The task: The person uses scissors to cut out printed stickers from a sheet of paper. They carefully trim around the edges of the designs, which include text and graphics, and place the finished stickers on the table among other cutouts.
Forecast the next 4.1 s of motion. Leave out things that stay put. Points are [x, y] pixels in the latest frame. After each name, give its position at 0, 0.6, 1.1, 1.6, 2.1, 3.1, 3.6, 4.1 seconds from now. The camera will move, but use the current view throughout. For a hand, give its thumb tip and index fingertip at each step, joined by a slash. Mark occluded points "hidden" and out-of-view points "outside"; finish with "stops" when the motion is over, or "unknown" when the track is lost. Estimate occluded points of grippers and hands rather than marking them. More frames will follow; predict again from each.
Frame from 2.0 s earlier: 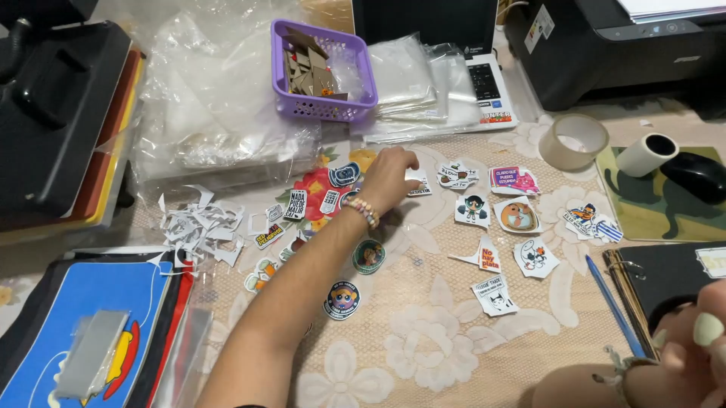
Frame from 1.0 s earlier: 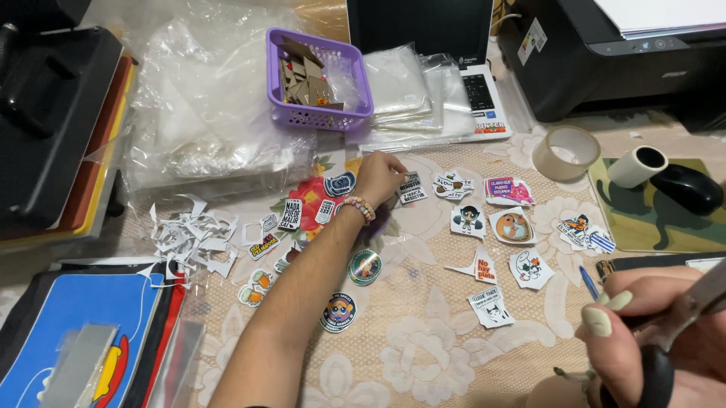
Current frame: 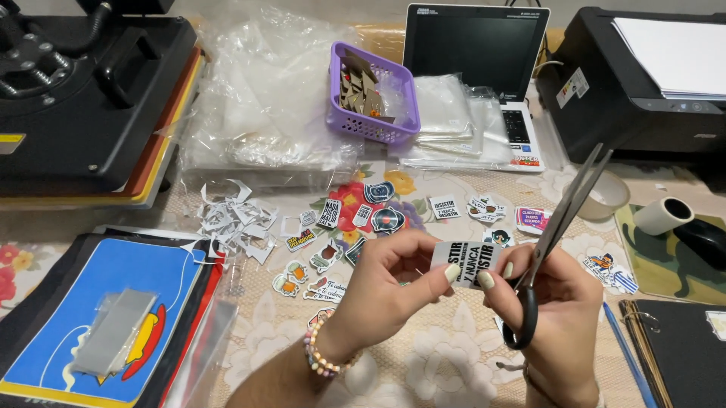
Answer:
black-handled scissors: [535, 263] [457, 299] [451, 300] [450, 299] [453, 304] [456, 302] [460, 300] [467, 301]
white INSISTIR text sticker: [465, 264] [420, 253] [408, 253] [406, 250] [411, 255] [414, 259] [422, 267] [431, 273]
left hand: [456, 274]/[453, 261] [436, 260]/[421, 274] [430, 257]/[419, 278] [429, 254]/[396, 283] [431, 260]/[433, 259] [432, 263]/[435, 257] [440, 271]/[440, 268] [449, 279]/[451, 269]
right hand: [480, 277]/[512, 282] [418, 324]/[434, 320] [413, 316]/[426, 308] [412, 313]/[428, 308] [420, 323]/[440, 327] [423, 321]/[443, 329] [428, 316]/[444, 324] [436, 313]/[443, 314]

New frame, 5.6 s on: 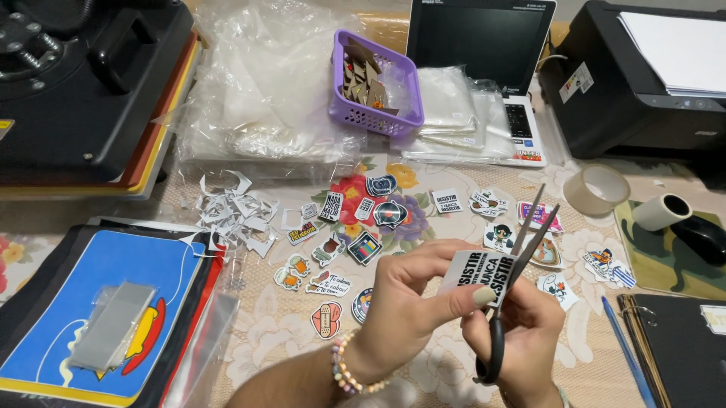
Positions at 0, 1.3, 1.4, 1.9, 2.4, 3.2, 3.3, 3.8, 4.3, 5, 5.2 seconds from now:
black-handled scissors: [503, 295] [501, 306] [501, 306] [489, 322] [488, 321] [491, 316] [494, 316] [300, 225] [366, 152] [396, 206] [389, 205]
white INSISTIR text sticker: [476, 279] [468, 272] [466, 271] [460, 263] [459, 263] [462, 265] [463, 266] [452, 305] [295, 244] [120, 263] [125, 258]
left hand: [489, 294]/[488, 276] [473, 276]/[474, 249] [470, 274]/[472, 249] [463, 268]/[467, 249] [462, 264]/[464, 250] [465, 265]/[465, 256] [466, 265]/[466, 254] [453, 306]/[445, 299] [302, 269]/[292, 243] [109, 293]/[91, 259] [116, 280]/[99, 253]
right hand: [474, 307]/[470, 291] [469, 326]/[479, 329] [467, 328]/[485, 336] [459, 336]/[474, 341] [456, 338]/[471, 344] [459, 338]/[476, 346] [460, 339]/[480, 347] [307, 265]/[315, 265] [344, 188]/[352, 167] [392, 233]/[397, 227] [378, 230]/[385, 228]

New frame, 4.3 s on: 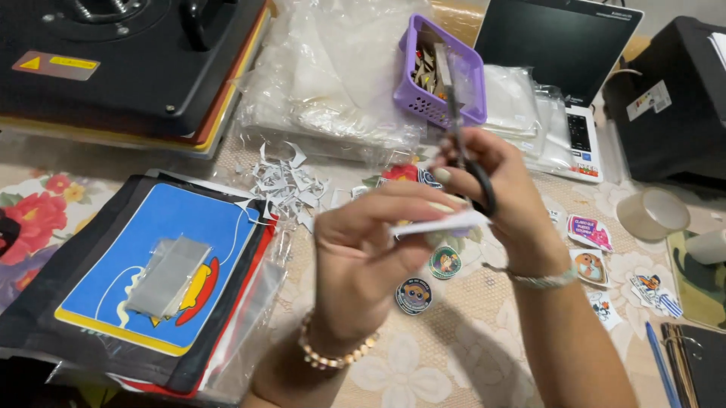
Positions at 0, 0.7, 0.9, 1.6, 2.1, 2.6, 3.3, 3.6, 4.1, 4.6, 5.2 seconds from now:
black-handled scissors: [458, 142] [453, 201] [447, 199] [375, 209] [389, 197] [369, 157] [514, 274] [513, 267] [513, 269] [523, 282] [539, 324]
white INSISTIR text sticker: [440, 224] [269, 218] [271, 215] [246, 212] [229, 213] [352, 185] [496, 231] [503, 236] [505, 239] [511, 246] [520, 274]
left hand: [441, 250]/[440, 223] [256, 246]/[248, 210] [260, 234]/[253, 205] [234, 236]/[224, 204] [215, 239]/[210, 205] [354, 187]/[357, 176] [506, 230]/[499, 232] [512, 233]/[506, 243] [516, 234]/[518, 232] [522, 246]/[516, 248] [532, 285]/[525, 279]
right hand: [430, 176]/[438, 155] [445, 227]/[451, 222] [432, 222]/[439, 221] [398, 220]/[388, 220] [404, 210]/[401, 209] [357, 204]/[360, 180] [477, 290]/[486, 290] [477, 277]/[483, 277] [480, 277]/[485, 273] [489, 292]/[501, 301] [508, 343]/[519, 350]

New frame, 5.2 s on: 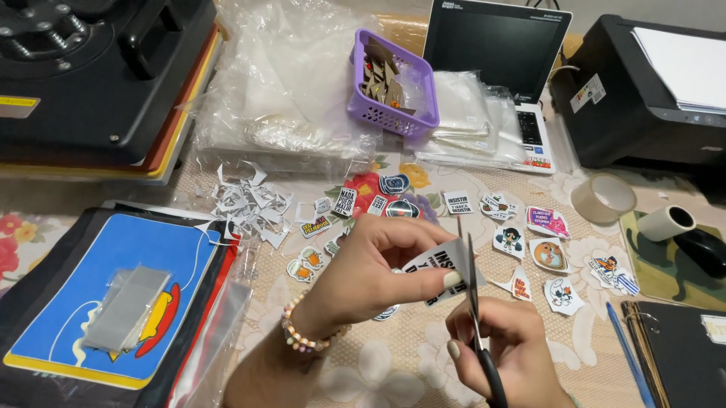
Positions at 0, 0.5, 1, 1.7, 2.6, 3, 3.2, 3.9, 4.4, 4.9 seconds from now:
black-handled scissors: [475, 317] [476, 309] [474, 311] [475, 312] [474, 303] [476, 296] [476, 299] [491, 286] [501, 287] [505, 292]
white INSISTIR text sticker: [442, 270] [451, 259] [451, 264] [453, 272] [456, 280] [460, 279] [461, 280] [483, 266] [489, 274] [494, 278]
left hand: [453, 280]/[447, 274] [456, 260]/[457, 257] [456, 266]/[452, 270] [459, 273]/[427, 287] [462, 281]/[437, 290] [464, 278]/[468, 278] [465, 281]/[470, 277] [491, 269]/[494, 263] [492, 278]/[491, 283] [498, 281]/[490, 290]
right hand: [448, 339]/[459, 344] [444, 325]/[463, 331] [445, 329]/[463, 333] [446, 330]/[465, 334] [444, 316]/[459, 324] [445, 310]/[467, 258] [444, 314]/[451, 306] [458, 292]/[467, 292] [468, 295]/[473, 292] [472, 297]/[477, 279]

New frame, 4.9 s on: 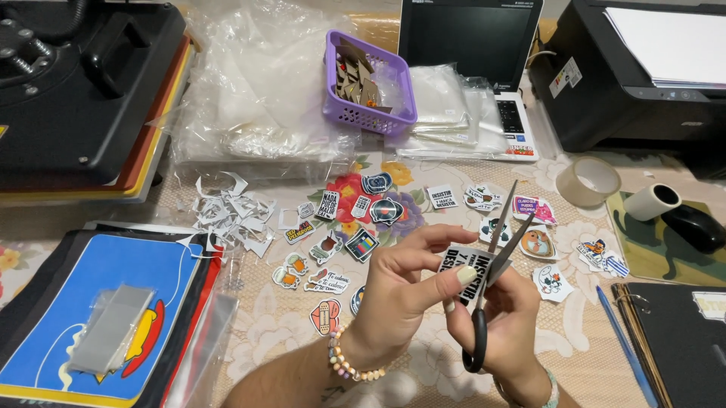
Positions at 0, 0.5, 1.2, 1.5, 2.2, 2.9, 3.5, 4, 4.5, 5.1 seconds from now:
black-handled scissors: [483, 286] [491, 294] [492, 319] [494, 323] [491, 325] [487, 321] [487, 320] [492, 322] [533, 318] [637, 339]
white INSISTIR text sticker: [465, 273] [471, 277] [459, 291] [456, 290] [454, 284] [454, 294] [454, 295] [458, 301] [423, 245] [402, 241]
white paper offcut strip: hidden hidden hidden hidden hidden hidden hidden [505, 305] [537, 293] [654, 331]
left hand: [469, 276]/[462, 286] [474, 280]/[465, 287] [461, 295]/[451, 295] [462, 288]/[460, 286] [463, 283]/[464, 274] [464, 294]/[465, 282] [465, 295]/[467, 283] [464, 300]/[463, 297] [423, 247]/[430, 233] [400, 237]/[400, 235]
right hand: [451, 293]/[456, 275] [460, 307]/[474, 312] [466, 343]/[481, 346] [470, 352]/[486, 357] [465, 349]/[482, 356] [461, 343]/[479, 348] [460, 338]/[477, 345] [467, 339]/[481, 347] [499, 335]/[521, 340] [569, 357]/[612, 375]

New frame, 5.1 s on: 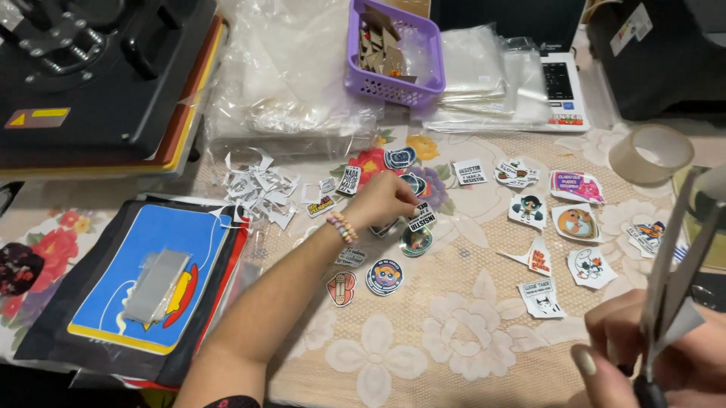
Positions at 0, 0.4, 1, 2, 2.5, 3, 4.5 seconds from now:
black-handled scissors: [658, 329] [599, 348] [497, 268] [523, 304] outside outside [467, 260]
white INSISTIR text sticker: [468, 172] [468, 172] [468, 172] [468, 172] [468, 172] [468, 172] [416, 205]
white paper offcut strip: [681, 322] [611, 336] [464, 249] [350, 175] hidden hidden hidden
left hand: [418, 213]/[419, 210] [434, 190]/[440, 188] [485, 248]/[514, 233] [337, 164]/[338, 165] [288, 154]/[284, 161] [467, 180]/[460, 160] [427, 205]/[398, 227]
right hand: [575, 343]/[623, 366] [541, 357]/[583, 378] [523, 332]/[526, 317] [541, 385]/[497, 342] outside/[665, 351] outside [432, 289]/[446, 269]

